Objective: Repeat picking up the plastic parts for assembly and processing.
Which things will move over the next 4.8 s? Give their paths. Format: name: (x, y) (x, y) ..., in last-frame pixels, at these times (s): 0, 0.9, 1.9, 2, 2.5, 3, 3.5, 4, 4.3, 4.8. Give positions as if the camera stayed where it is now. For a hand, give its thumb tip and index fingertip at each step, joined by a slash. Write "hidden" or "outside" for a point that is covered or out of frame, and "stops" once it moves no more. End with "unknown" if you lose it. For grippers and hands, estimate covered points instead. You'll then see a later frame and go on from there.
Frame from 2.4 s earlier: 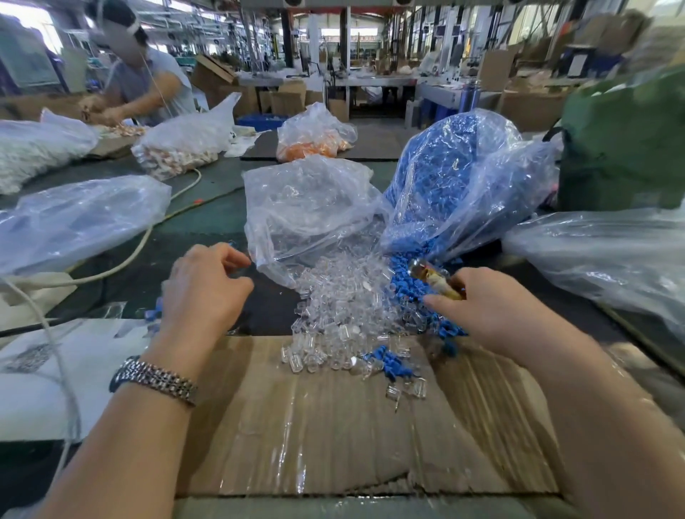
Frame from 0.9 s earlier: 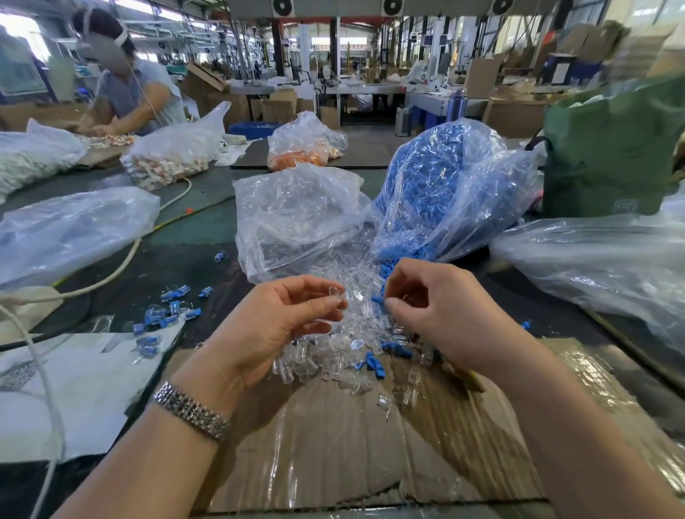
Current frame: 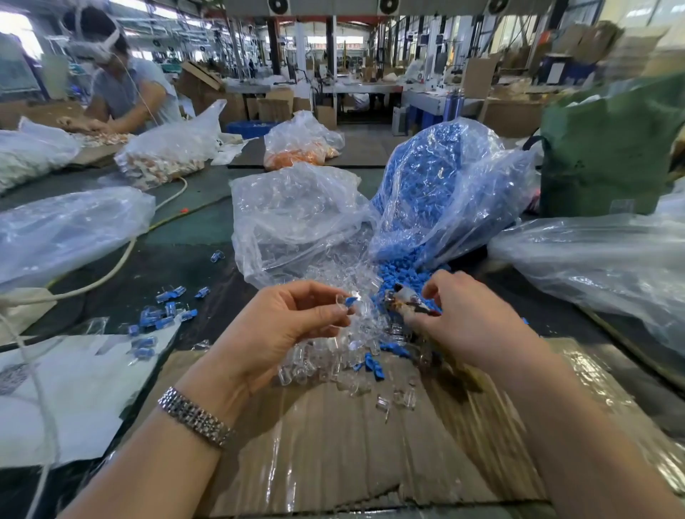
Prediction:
pliers with yellow and red handles: (417, 312) (382, 314) (424, 295) (423, 310) (418, 318) (446, 329) (479, 341) (518, 356) stops
clear plastic housing: (344, 301) (334, 284) hidden hidden hidden hidden hidden hidden hidden hidden
blue plastic insert: (351, 302) (338, 279) hidden hidden hidden hidden hidden hidden hidden hidden
clear plastic housing: hidden hidden hidden hidden (298, 336) (305, 331) (334, 307) (349, 299) stops
blue plastic insert: hidden hidden hidden hidden (395, 349) (391, 347) (374, 324) (354, 296) stops
left hand: (342, 315)/(350, 302) (332, 296)/(343, 276) (225, 293)/(232, 274) (263, 311)/(271, 297) (292, 328)/(296, 323) (306, 332)/(299, 328) (323, 316)/(331, 304) (344, 310)/(349, 295) (342, 309)/(349, 294) (347, 311)/(354, 297)
right hand: (400, 316)/(423, 298) (360, 327)/(377, 356) (406, 307)/(443, 318) (407, 321)/(446, 321) (392, 321)/(413, 305) (397, 333)/(399, 332) (366, 308)/(369, 308) (356, 294)/(357, 296) stops

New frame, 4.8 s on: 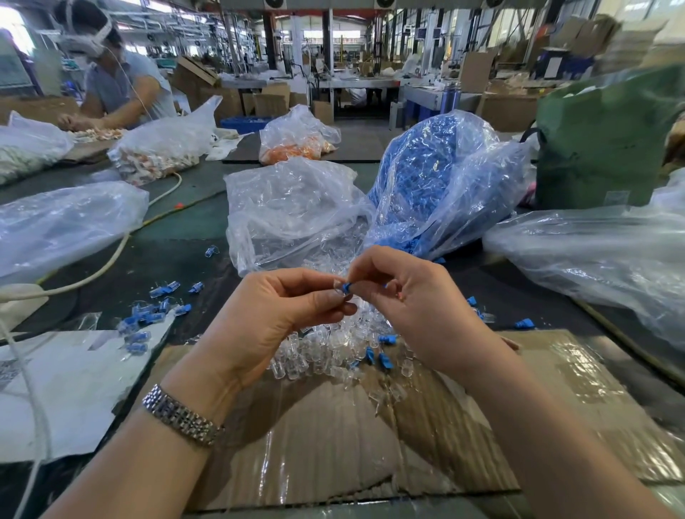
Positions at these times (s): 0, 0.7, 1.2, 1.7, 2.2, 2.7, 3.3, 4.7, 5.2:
pliers with yellow and red handles: (511, 344) (413, 309) (386, 301) (375, 307) (377, 296) (415, 307) hidden hidden (417, 309)
clear plastic housing: (339, 287) (326, 282) (325, 272) (336, 276) (301, 271) hidden hidden hidden hidden
blue plastic insert: (347, 288) (334, 280) (331, 268) (340, 272) hidden hidden hidden hidden hidden
clear plastic housing: hidden hidden hidden hidden hidden hidden (302, 293) (342, 297) (329, 285)
blue plastic insert: hidden hidden hidden hidden hidden (387, 341) hidden (352, 298) (338, 285)
left hand: (338, 301)/(346, 288) (325, 292)/(334, 279) (324, 283)/(332, 267) (333, 287)/(339, 269) (302, 279)/(302, 265) (304, 315)/(296, 310) (303, 302)/(301, 289) (343, 312)/(352, 298) (329, 299)/(339, 287)
right hand: (351, 287)/(351, 291) (409, 325)/(436, 321) (367, 318)/(383, 341) (346, 310)/(367, 343) (360, 292)/(370, 330) (400, 315)/(437, 301) (371, 349)/(383, 347) (356, 302)/(346, 286) (417, 319)/(446, 322)

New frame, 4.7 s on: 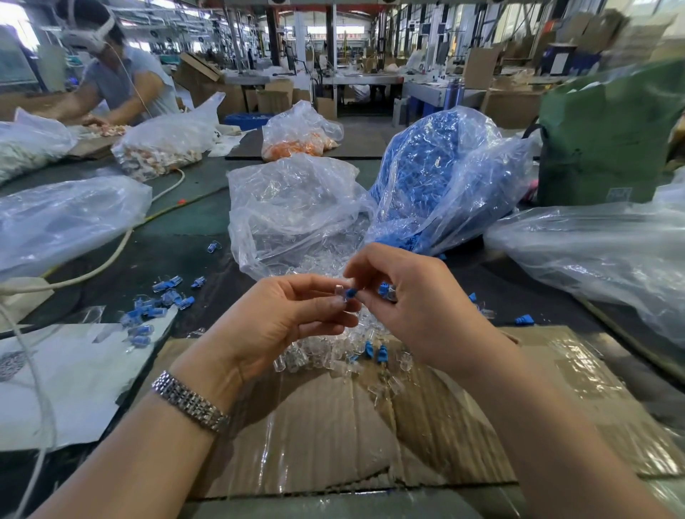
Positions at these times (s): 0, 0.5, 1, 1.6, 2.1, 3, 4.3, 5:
pliers with yellow and red handles: hidden (416, 304) (384, 295) (376, 301) (392, 281) (406, 284) (406, 284) (429, 280)
clear plastic housing: (341, 291) (328, 279) (320, 266) (329, 275) (298, 265) hidden hidden hidden
blue plastic insert: (351, 292) (338, 280) (328, 262) (336, 270) (303, 259) hidden hidden hidden
clear plastic housing: hidden hidden hidden hidden hidden (295, 319) (338, 291) (316, 272)
blue plastic insert: hidden hidden hidden hidden hidden (371, 350) (345, 295) (324, 268)
left hand: (342, 306)/(352, 292) (328, 293)/(338, 281) (321, 280)/(330, 261) (333, 284)/(337, 267) (303, 273)/(302, 256) (292, 319)/(304, 308) (339, 308)/(349, 294) (317, 283)/(324, 271)
right hand: (355, 296)/(345, 280) (417, 314)/(445, 317) (366, 317)/(376, 338) (348, 308)/(366, 340) (366, 290)/(379, 317) (369, 365)/(375, 348) (350, 295)/(349, 295) (429, 289)/(447, 307)

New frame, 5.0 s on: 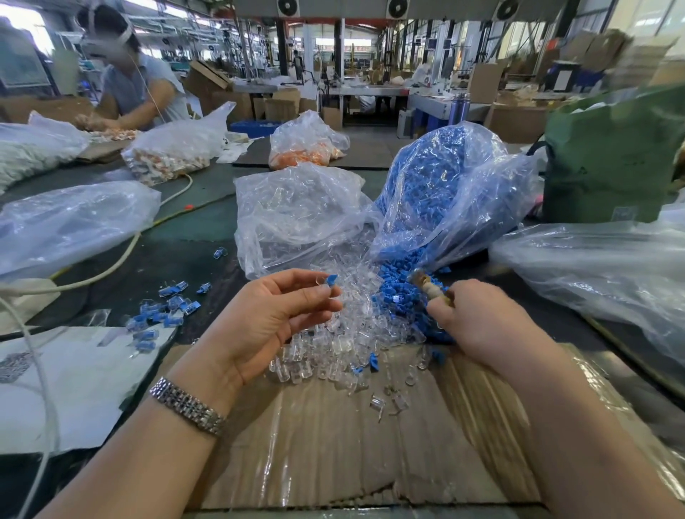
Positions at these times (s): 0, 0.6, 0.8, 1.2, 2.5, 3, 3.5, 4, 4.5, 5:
pliers with yellow and red handles: (435, 293) (382, 312) (380, 313) (383, 304) (416, 301) (416, 301) (416, 301) (420, 302) (439, 280) (381, 309)
clear plastic housing: (323, 282) (336, 284) (336, 287) (308, 277) hidden hidden hidden hidden hidden hidden
blue plastic insert: (332, 279) (342, 281) (340, 282) (315, 273) hidden hidden hidden hidden hidden hidden
clear plastic housing: hidden hidden hidden hidden (306, 339) (339, 296) (343, 303) (339, 303) (323, 281) (325, 276)
blue plastic insert: hidden hidden hidden hidden (368, 368) (361, 296) (350, 305) (348, 303) (332, 280) (333, 273)
left hand: (324, 294)/(331, 282) (337, 296)/(346, 280) (340, 296)/(346, 281) (318, 288)/(316, 275) (307, 341)/(312, 331) (331, 307)/(343, 301) (342, 321)/(349, 305) (339, 317)/(349, 303) (324, 295)/(333, 280) (327, 288)/(336, 271)
right hand: (434, 303)/(452, 322) (362, 331)/(368, 353) (357, 326)/(369, 354) (357, 305)/(367, 340) (366, 374)/(369, 364) (368, 296)/(362, 291) (354, 304)/(357, 306) (393, 303)/(417, 283) (429, 291)/(444, 308) (361, 325)/(374, 350)

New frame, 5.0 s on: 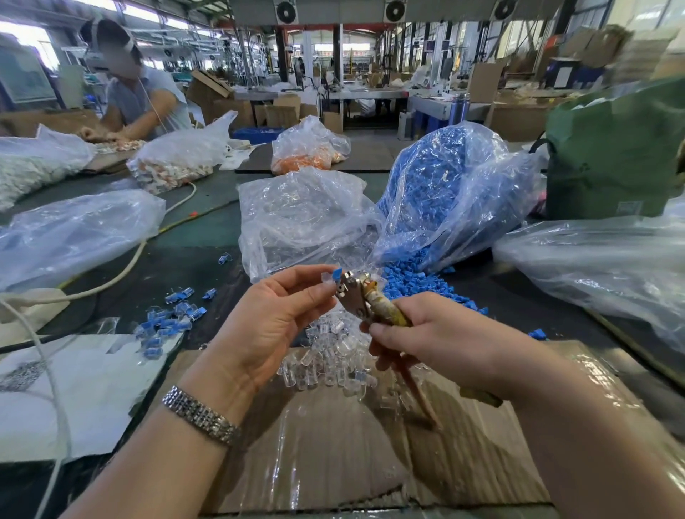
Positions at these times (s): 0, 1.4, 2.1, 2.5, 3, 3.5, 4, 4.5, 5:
pliers with yellow and red handles: (385, 310) (415, 355) (415, 355) (415, 355) (415, 355) (405, 340) (411, 304) (386, 312) (388, 307)
clear plastic housing: hidden hidden (340, 296) (346, 293) (349, 293) (338, 289) (327, 274) (341, 281) (320, 276)
blue plastic insert: hidden hidden hidden (369, 278) (356, 291) (347, 289) (334, 272) (346, 275) (325, 272)
left hand: (331, 291)/(340, 273) (294, 316)/(296, 309) (331, 302)/(341, 294) (342, 305)/(354, 298) (343, 306)/(355, 294) (338, 302)/(346, 288) (327, 289)/(336, 274) (344, 290)/(347, 274) (325, 288)/(327, 273)
right hand: (366, 326)/(379, 352) (442, 296)/(442, 297) (395, 283)/(402, 279) (370, 280)/(369, 281) (362, 290)/(361, 292) (384, 351)/(419, 333) (389, 327)/(405, 338) (369, 326)/(377, 347) (362, 313)/(375, 342)

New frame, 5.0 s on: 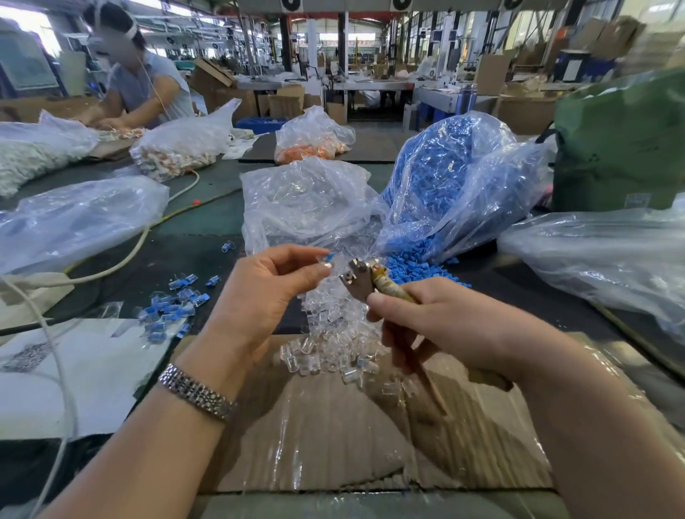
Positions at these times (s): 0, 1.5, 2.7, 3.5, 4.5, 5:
pliers with yellow and red handles: (392, 293) (423, 342) (423, 342) (423, 342) (417, 289) (395, 298)
clear plastic housing: hidden (315, 302) (348, 285) (357, 286) (333, 270) (336, 264)
blue plastic insert: hidden hidden hidden (364, 287) (342, 269) (345, 261)
left hand: (329, 274)/(331, 260) (314, 299)/(303, 291) (348, 301)/(350, 285) (353, 304)/(358, 283) (334, 284)/(337, 273) (338, 279)/(340, 262)
right hand: (365, 299)/(378, 329) (462, 299)/(459, 295) (400, 277)/(403, 270) (367, 290)/(368, 289) (412, 301)/(437, 320) (390, 318)/(383, 333)

